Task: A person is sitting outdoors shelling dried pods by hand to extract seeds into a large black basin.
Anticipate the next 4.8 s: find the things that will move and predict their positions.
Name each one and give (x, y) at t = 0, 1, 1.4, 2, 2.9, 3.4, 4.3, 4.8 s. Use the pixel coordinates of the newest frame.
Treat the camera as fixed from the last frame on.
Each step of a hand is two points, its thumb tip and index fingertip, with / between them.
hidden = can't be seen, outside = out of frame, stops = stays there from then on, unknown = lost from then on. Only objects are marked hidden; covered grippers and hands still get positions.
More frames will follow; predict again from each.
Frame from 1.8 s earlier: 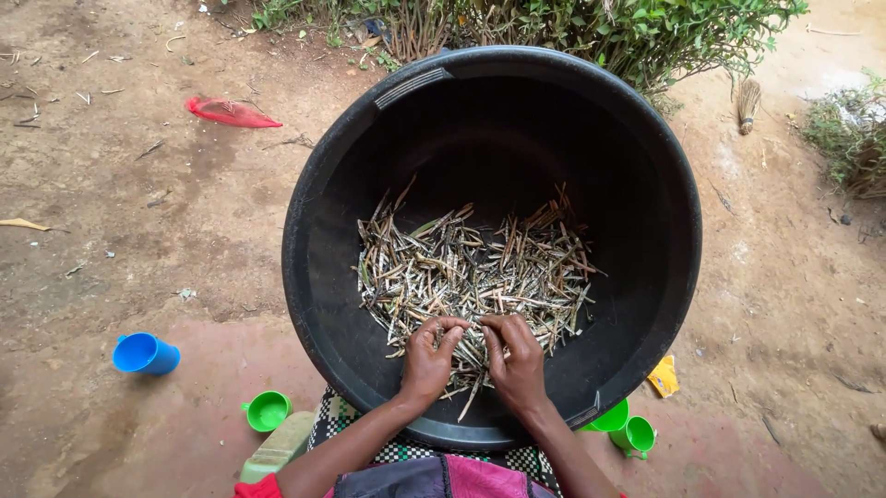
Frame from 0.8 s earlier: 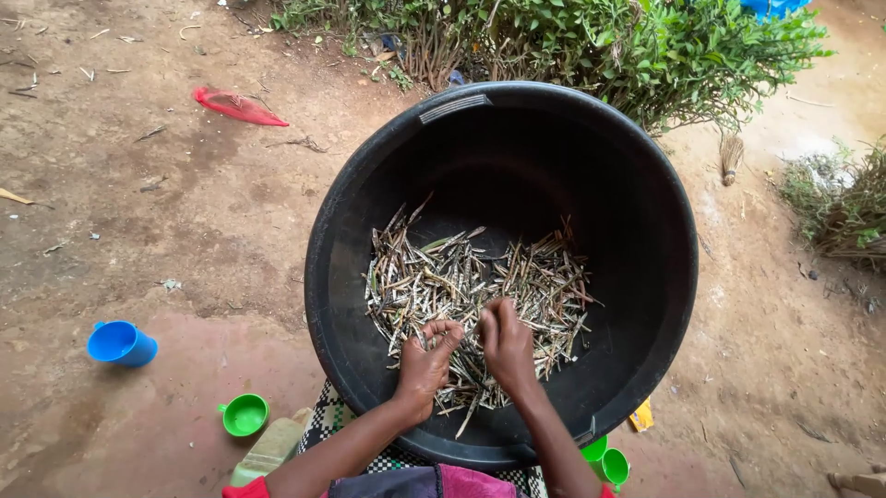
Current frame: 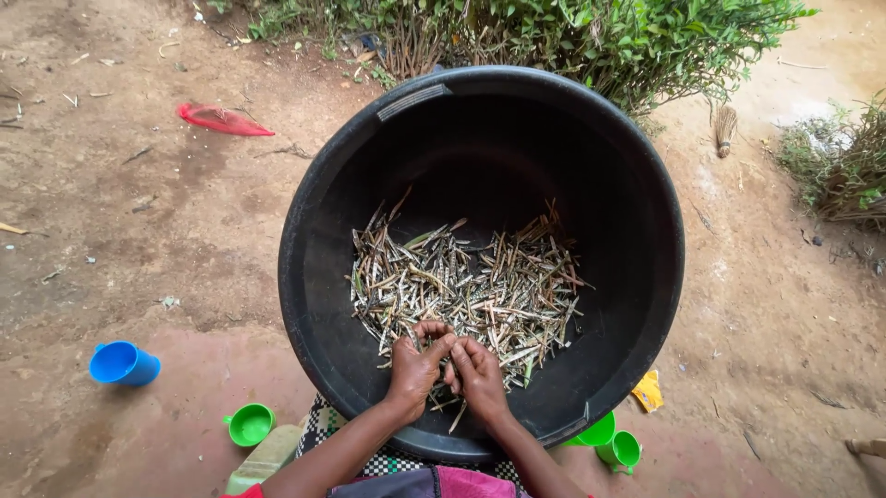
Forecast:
right hand: (451, 346)/(444, 355) (459, 344)/(451, 347) (461, 343)/(464, 329) (469, 360)/(466, 359) (493, 334)/(484, 318) (472, 334)/(466, 333) (451, 350)/(453, 354) (444, 356)/(441, 345)

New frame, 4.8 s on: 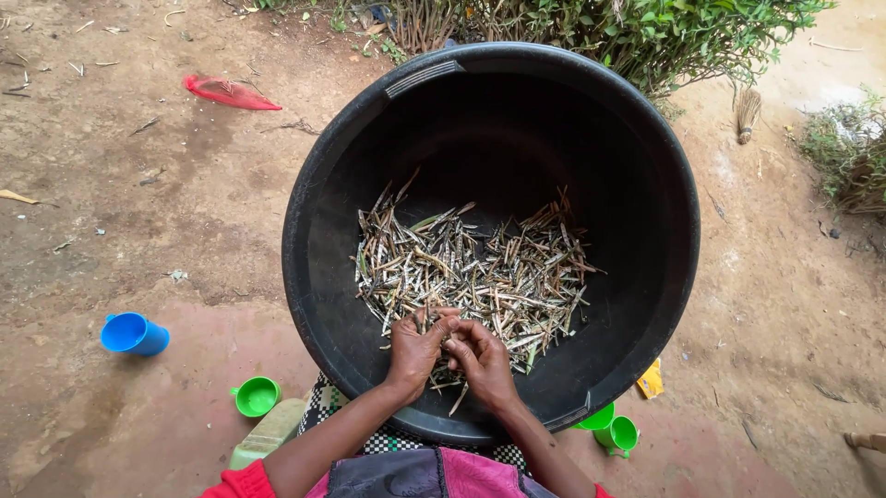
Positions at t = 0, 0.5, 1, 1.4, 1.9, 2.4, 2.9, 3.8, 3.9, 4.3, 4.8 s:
small handful of dried pods: (440, 329) (452, 331) (451, 328) (467, 322) (460, 329) (457, 327) (460, 331) stops
left hand: (456, 318)/(457, 312) (457, 319)/(445, 327) (463, 321)/(462, 314) (470, 324)/(471, 311) (465, 327)/(462, 327) (459, 322)/(457, 318) (462, 337)/(461, 322) (469, 326)/(464, 331) (471, 327)/(468, 328) (473, 328)/(471, 328) (469, 323)/(471, 342)
right hand: (448, 340)/(445, 329) (466, 327)/(466, 342) (464, 332)/(460, 336) (481, 317)/(482, 332) (480, 328)/(478, 342) (477, 332)/(474, 326) (488, 323)/(480, 320) (486, 337)/(484, 336) (487, 332)/(483, 342) (486, 333)/(482, 342) (484, 333)/(478, 330)

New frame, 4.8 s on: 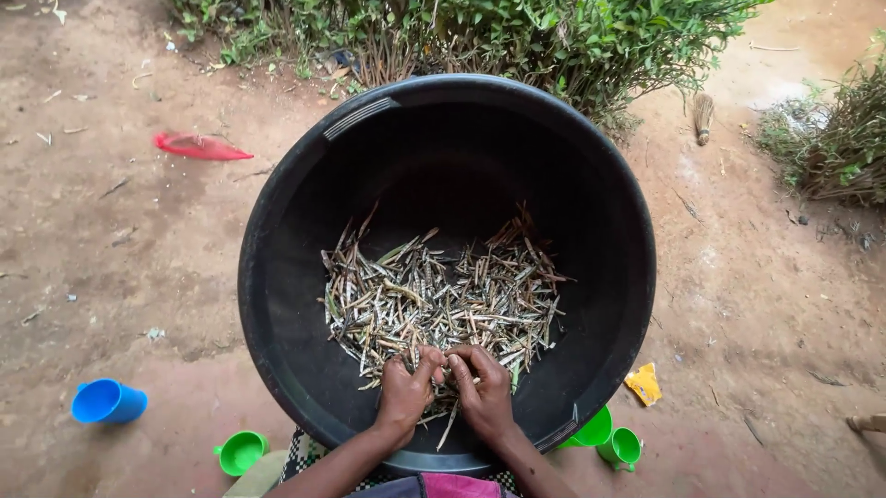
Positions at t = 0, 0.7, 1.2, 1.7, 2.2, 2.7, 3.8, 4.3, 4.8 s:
small handful of dried pods: (433, 364) (410, 352) (405, 357) (406, 356) (414, 354) (416, 353) (415, 344) (420, 356) (420, 357)
left hand: (438, 350)/(442, 369) (430, 347)/(441, 343) (417, 334)/(416, 382) (427, 340)/(427, 359) (423, 339)/(426, 354) (434, 343)/(424, 347) (439, 344)/(431, 336) (436, 349)/(430, 348) (435, 350)/(435, 342)
right hand: (452, 358)/(447, 356) (482, 275)/(485, 277) (482, 287)/(474, 285) (483, 293)/(474, 292) (442, 334)/(437, 341) (433, 364)/(433, 365) (453, 339)/(439, 343) (431, 365)/(432, 367) (430, 364)/(430, 358)

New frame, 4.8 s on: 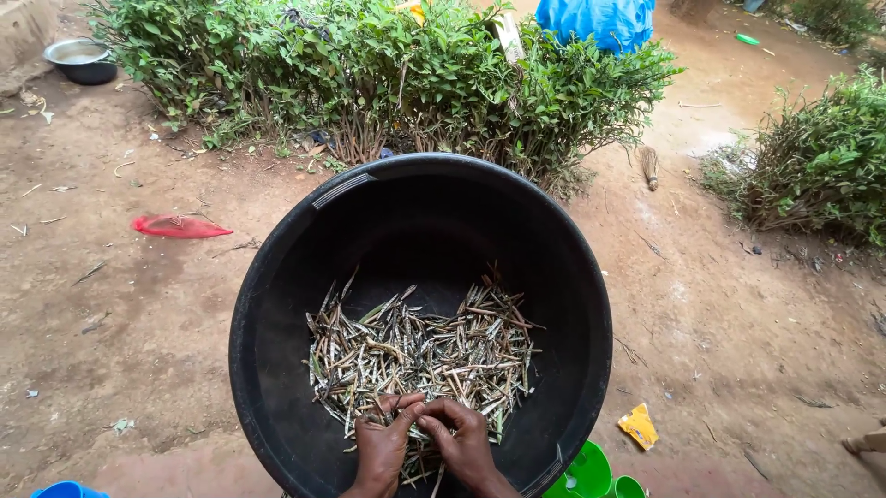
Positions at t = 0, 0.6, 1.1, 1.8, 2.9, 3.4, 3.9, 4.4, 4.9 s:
left hand: (422, 404)/(421, 396) (424, 405)/(424, 404) (428, 406)/(424, 406) (424, 404)/(423, 403) (431, 411)/(428, 410) (410, 403)/(419, 399) (431, 404)/(423, 413) (417, 402)/(407, 405) (410, 404)/(403, 402)
right hand: (418, 418)/(417, 413) (428, 414)/(431, 421) (434, 420)/(430, 418) (427, 419)/(422, 417) (433, 419)/(427, 414) (449, 415)/(431, 387) (432, 426)/(420, 385) (427, 418)/(433, 423) (436, 426)/(425, 424)

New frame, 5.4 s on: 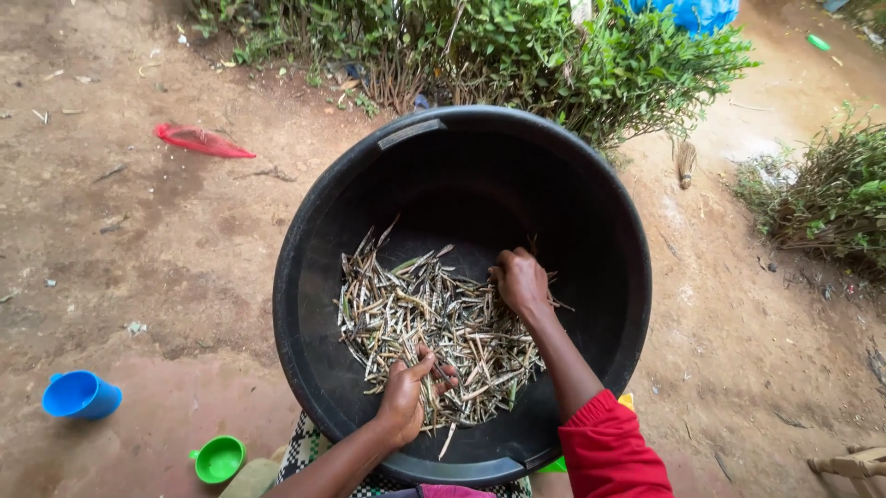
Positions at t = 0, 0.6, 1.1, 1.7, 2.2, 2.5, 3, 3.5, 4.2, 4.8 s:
left hand: (432, 352)/(426, 355) (451, 364)/(450, 336) (453, 365)/(449, 336) (461, 423)/(447, 350) (427, 390)/(440, 381) (435, 388)/(448, 381) (434, 399)/(445, 392) (480, 403)/(466, 375) (438, 384)/(458, 350) (470, 394)/(469, 388)
right hand: (493, 269)/(499, 270) (507, 298)/(501, 288) (494, 321)/(487, 313) (463, 342)/(447, 282) (536, 331)/(517, 315) (533, 314)/(510, 295) (488, 300)/(489, 292) (505, 309)/(507, 313) (485, 353)/(457, 317) (537, 302)/(552, 278)

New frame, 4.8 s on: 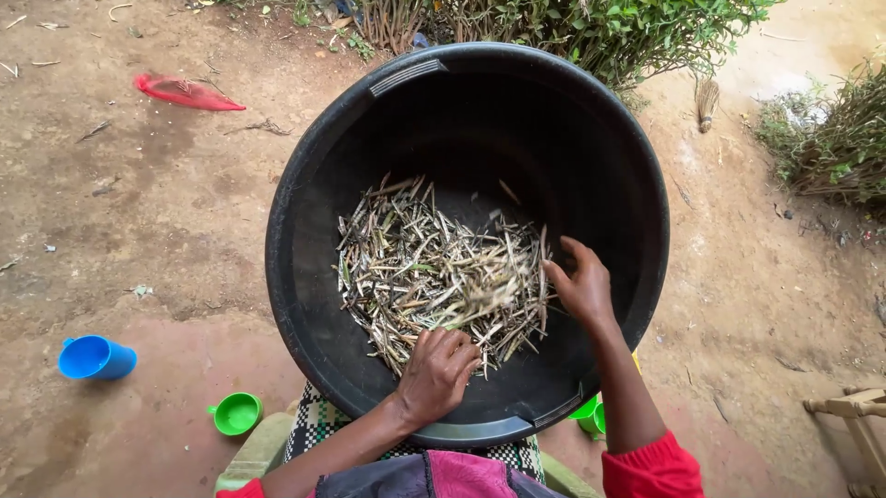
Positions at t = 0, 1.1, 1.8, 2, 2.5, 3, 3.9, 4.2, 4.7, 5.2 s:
pile of dried pods: (443, 277) (426, 288) (437, 295) (440, 293) (439, 299) (420, 308) (447, 315) (454, 308) (461, 273) (465, 279)
left hand: (475, 360)/(474, 354) (453, 324)/(401, 295) (437, 320)/(435, 301) (426, 327)/(378, 279) (435, 316)/(371, 275) (426, 295)/(387, 267) (393, 302)/(391, 287) (404, 301)/(376, 258) (399, 313)/(385, 256) (402, 297)/(387, 253)
right hand: (545, 263)/(562, 237) (486, 318)/(486, 274) (461, 284)/(455, 270) (461, 327)/(455, 323) (486, 289)/(540, 242) (440, 316)/(448, 279) (529, 278)/(546, 201) (452, 397)/(419, 345) (529, 204)/(512, 187) (544, 224)/(556, 234)

